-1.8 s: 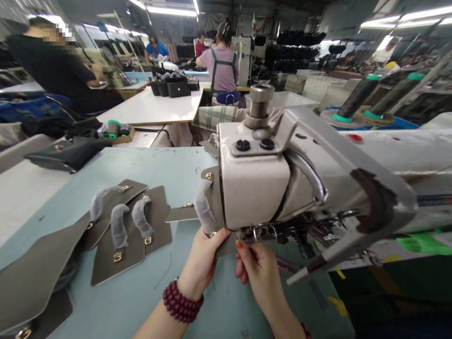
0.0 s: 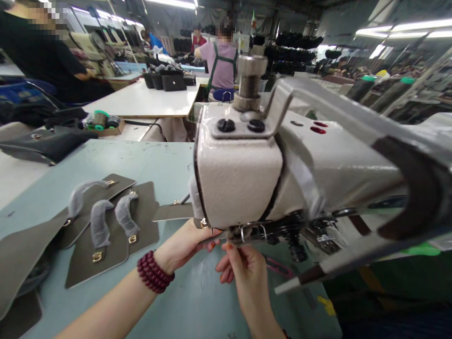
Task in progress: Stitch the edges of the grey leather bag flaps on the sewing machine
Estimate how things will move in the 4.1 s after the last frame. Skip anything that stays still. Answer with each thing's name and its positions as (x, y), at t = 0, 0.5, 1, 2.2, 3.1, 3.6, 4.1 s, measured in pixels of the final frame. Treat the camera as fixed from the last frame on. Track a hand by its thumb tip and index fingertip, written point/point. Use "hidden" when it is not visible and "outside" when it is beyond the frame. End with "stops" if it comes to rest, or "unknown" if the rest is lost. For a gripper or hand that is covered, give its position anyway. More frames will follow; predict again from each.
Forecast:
grey leather flap with wrapped handle: (201, 215) (197, 204) (181, 228) (190, 267) (190, 267) (195, 251) (173, 269)
grey leather flap with wrapped handle: (175, 211) (175, 211) (175, 211) (175, 192) (117, 225) hidden hidden
pink thread snips: (279, 267) (279, 267) (279, 267) (276, 285) (284, 293) (284, 276) (284, 276)
left hand: (225, 235)/(221, 234) (222, 230)/(219, 240) (221, 235)/(229, 251) (166, 178)/(170, 173) (123, 182)/(127, 178) (196, 282)/(196, 254) (213, 263)/(218, 238)
right hand: (228, 241)/(223, 254) (227, 250)/(221, 262) (234, 259)/(228, 270) (273, 286)/(270, 275) (276, 283)/(269, 283) (244, 264)/(236, 254) (234, 260)/(229, 280)

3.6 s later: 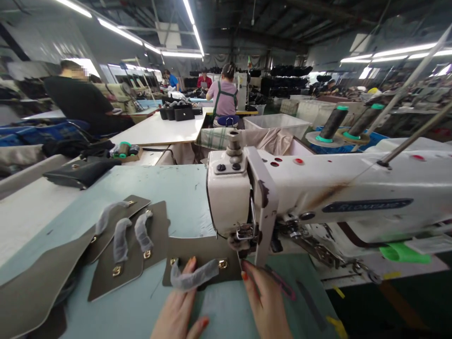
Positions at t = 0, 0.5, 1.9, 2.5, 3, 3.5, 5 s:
grey leather flap with wrapped handle: (203, 263) (185, 275) (191, 259) (189, 262) (193, 256) (197, 250) (190, 254)
left hand: (203, 298)/(203, 267) (219, 274)/(223, 250) (222, 252)/(215, 254) (222, 255)/(213, 252) unknown
right hand: (247, 275)/(240, 267) (237, 270)/(233, 291) (236, 268)/(227, 285) (235, 268)/(227, 285) (234, 260)/(227, 281) (234, 248)/(230, 276) (234, 249)/(229, 267)

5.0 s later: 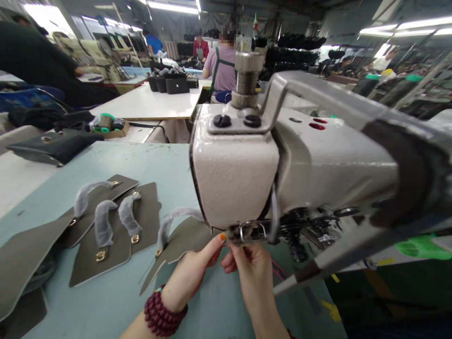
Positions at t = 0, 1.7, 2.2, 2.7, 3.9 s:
grey leather flap with wrapped handle: (180, 245) (184, 263) (188, 277) (226, 301) (222, 305)
right hand: (232, 238)/(226, 257) (216, 234)/(204, 239) (217, 239)/(212, 262) (229, 244)/(232, 264) (236, 297)/(228, 311)

